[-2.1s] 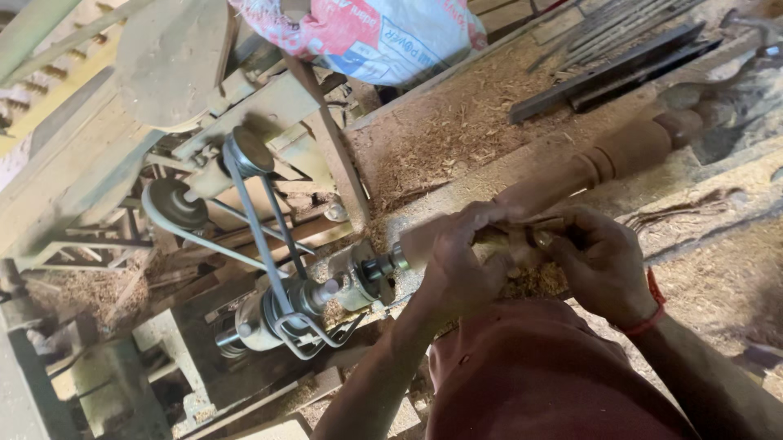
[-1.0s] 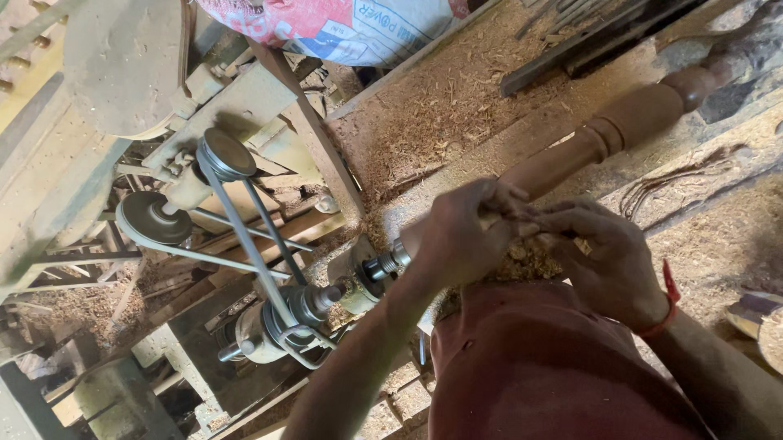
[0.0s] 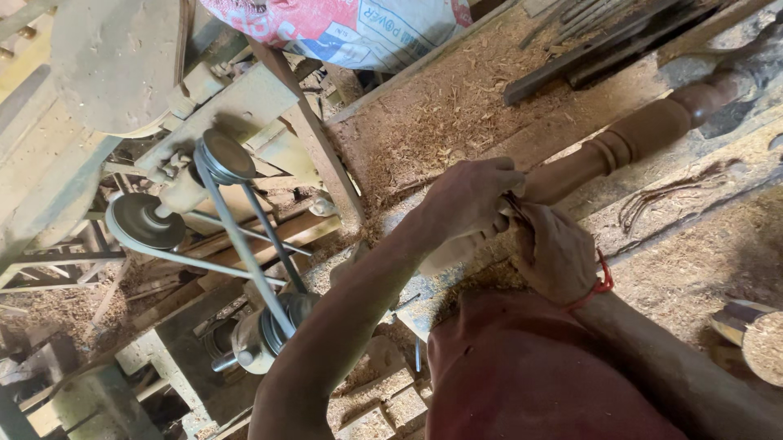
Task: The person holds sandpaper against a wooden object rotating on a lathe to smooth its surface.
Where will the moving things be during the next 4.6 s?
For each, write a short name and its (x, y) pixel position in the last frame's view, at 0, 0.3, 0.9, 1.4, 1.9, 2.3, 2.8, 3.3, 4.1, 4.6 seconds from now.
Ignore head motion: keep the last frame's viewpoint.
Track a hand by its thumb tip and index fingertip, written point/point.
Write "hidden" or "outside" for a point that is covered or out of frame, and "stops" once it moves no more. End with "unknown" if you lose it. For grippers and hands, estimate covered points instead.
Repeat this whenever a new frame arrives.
folded brown sandpaper: (516, 210) (511, 211) (506, 216) (535, 182) (508, 212) (505, 203) (511, 197) (511, 182) (502, 206) (514, 191)
left hand: (506, 217)/(517, 195) (510, 201)/(512, 196) (506, 206)/(516, 195) (520, 169)/(522, 164) (499, 223)/(511, 189) (496, 199)/(505, 186) (500, 183)/(499, 184) (502, 178)/(495, 173) (500, 203)/(500, 196) (501, 184)/(498, 180)
right hand: (520, 228)/(523, 203) (519, 224)/(518, 200) (514, 224)/(514, 203) (545, 198)/(538, 183) (517, 220)/(511, 202) (516, 214)/(505, 192) (505, 204)/(505, 191) (510, 191)/(505, 186) (516, 218)/(506, 196) (522, 198)/(508, 188)

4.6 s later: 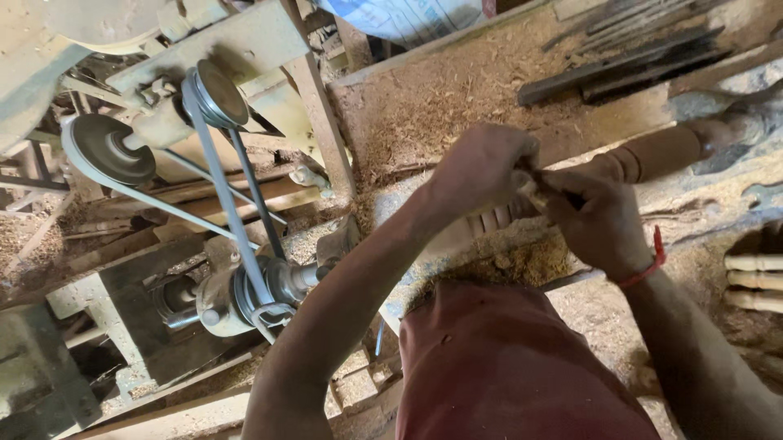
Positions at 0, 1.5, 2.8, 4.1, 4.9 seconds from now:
folded brown sandpaper: (538, 183) (534, 197) (564, 219) (635, 339) (583, 244)
left hand: (525, 174)/(523, 169) (520, 186)/(526, 184) (556, 193)/(583, 191) (639, 355)/(641, 323) (581, 246)/(584, 232)
right hand: (548, 191)/(535, 179) (541, 213)/(540, 194) (585, 226)/(574, 221) (663, 346)/(651, 321) (600, 264)/(593, 231)

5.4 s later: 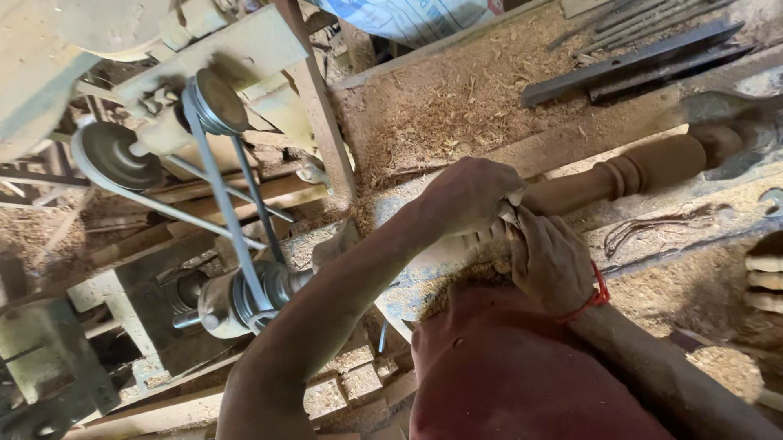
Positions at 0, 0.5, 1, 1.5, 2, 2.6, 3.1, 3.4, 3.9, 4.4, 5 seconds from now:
folded brown sandpaper: (509, 214) (512, 216) (512, 215) (504, 204) (502, 204) (502, 199) (530, 196) (580, 208) (565, 223) (569, 226) (594, 241)
left hand: (510, 206)/(515, 202) (504, 223)/(520, 205) (503, 211)/(523, 198) (509, 207)/(508, 195) (510, 204)/(510, 198) (501, 197)/(512, 189) (508, 185)/(509, 186) (517, 196)/(530, 183) (487, 212)/(497, 207) (493, 209)/(499, 209) (527, 197)/(528, 197)
right hand: (517, 236)/(520, 206) (524, 235)/(520, 205) (524, 226)/(514, 204) (523, 228)/(508, 206) (520, 225)/(513, 209) (520, 229)/(504, 198) (540, 214)/(538, 214) (579, 225)/(570, 199) (564, 240)/(561, 217) (565, 241)/(569, 215) (594, 258)/(596, 228)

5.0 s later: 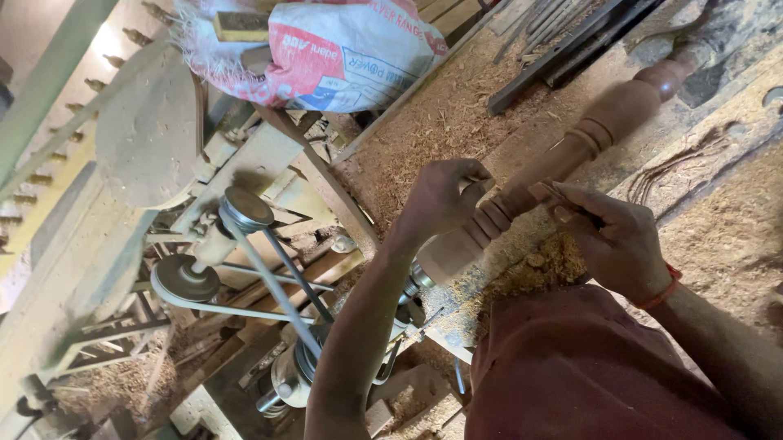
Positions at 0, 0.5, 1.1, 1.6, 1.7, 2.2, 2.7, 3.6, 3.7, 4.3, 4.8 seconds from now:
folded brown sandpaper: (553, 198) (521, 196) (539, 194) (543, 203) (539, 206) (547, 191) (516, 204) (505, 211) (506, 211) (504, 206) (503, 197)
left hand: (488, 185)/(490, 185) (506, 200)/(519, 179) (507, 204)/(518, 171) (526, 226)/(538, 161) (517, 212)/(534, 187) (525, 194)/(527, 180) (504, 198)/(510, 191) (493, 219)/(500, 198) (491, 218)/(503, 196) (493, 215)/(500, 194) (489, 199)/(498, 188)
right hand: (560, 212)/(549, 186) (542, 224)/(530, 194) (571, 192)/(549, 203) (558, 195)/(549, 186) (555, 199)/(554, 193) (543, 201)/(542, 191) (523, 220)/(522, 204) (509, 225)/(506, 204) (508, 222)/(505, 204) (505, 216)/(504, 208) (506, 205)/(505, 202)

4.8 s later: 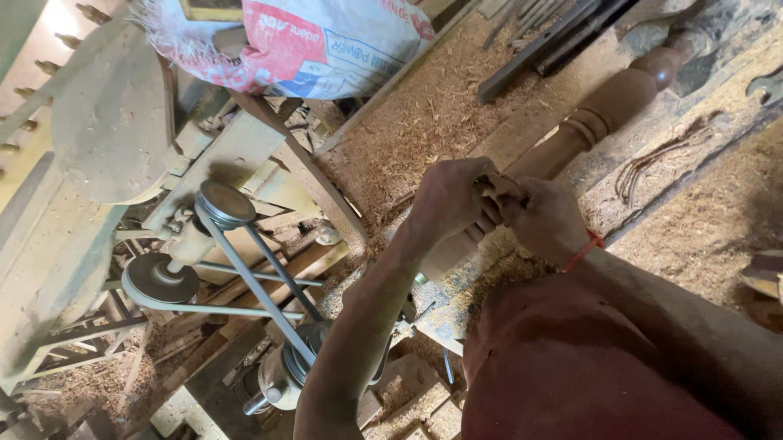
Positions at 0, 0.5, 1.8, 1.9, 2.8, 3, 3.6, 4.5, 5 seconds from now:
folded brown sandpaper: (502, 188) (503, 193) (495, 210) (493, 211) (485, 211) stops
left hand: (486, 191)/(496, 180) (488, 189)/(491, 187) (481, 205)/(485, 195) (476, 209)/(482, 196) (475, 220)/(484, 190) (475, 226)/(479, 190) (476, 216)/(475, 193) (479, 195)/(472, 193) (483, 204)/(474, 194)
right hand: (504, 198)/(503, 194) (500, 201)/(497, 193) (502, 221)/(495, 203) (502, 226)/(495, 206) (503, 231)/(488, 208) (507, 237)/(492, 212) (504, 223)/(489, 211) (514, 216)/(498, 212) (510, 221)/(496, 218)

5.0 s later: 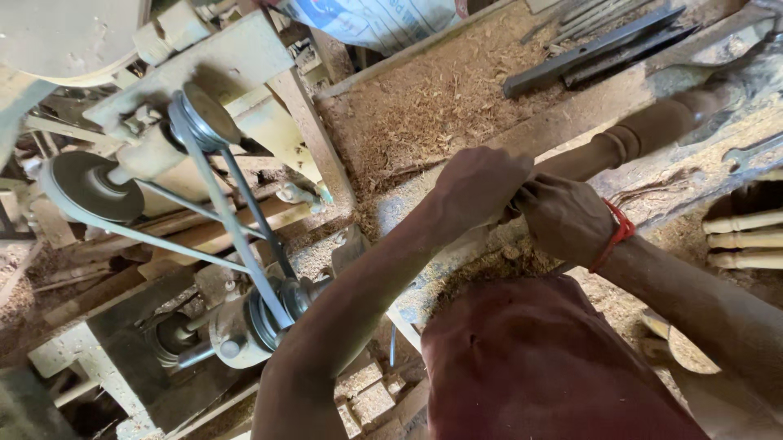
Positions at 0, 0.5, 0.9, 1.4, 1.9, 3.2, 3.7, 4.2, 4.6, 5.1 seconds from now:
folded brown sandpaper: (515, 204) (532, 177) (513, 195) (509, 199) (512, 201) (505, 200) (507, 200) (509, 199) (526, 185) (548, 189)
left hand: (518, 191)/(510, 179) (512, 174)/(513, 171) (497, 194)/(504, 183) (502, 204)/(515, 188) (497, 198)/(500, 190) (495, 193)/(492, 191) (482, 200)/(492, 189) (490, 196)/(494, 191) (515, 184)/(512, 184) (537, 195)/(534, 184)
right hand: (534, 215)/(521, 208) (546, 202)/(539, 182) (536, 219)/(526, 204) (532, 220)/(517, 200) (535, 222)/(517, 193) (533, 219)/(516, 200) (530, 217)/(510, 196) (526, 206)/(522, 202) (535, 201)/(531, 196) (566, 203)/(547, 212)

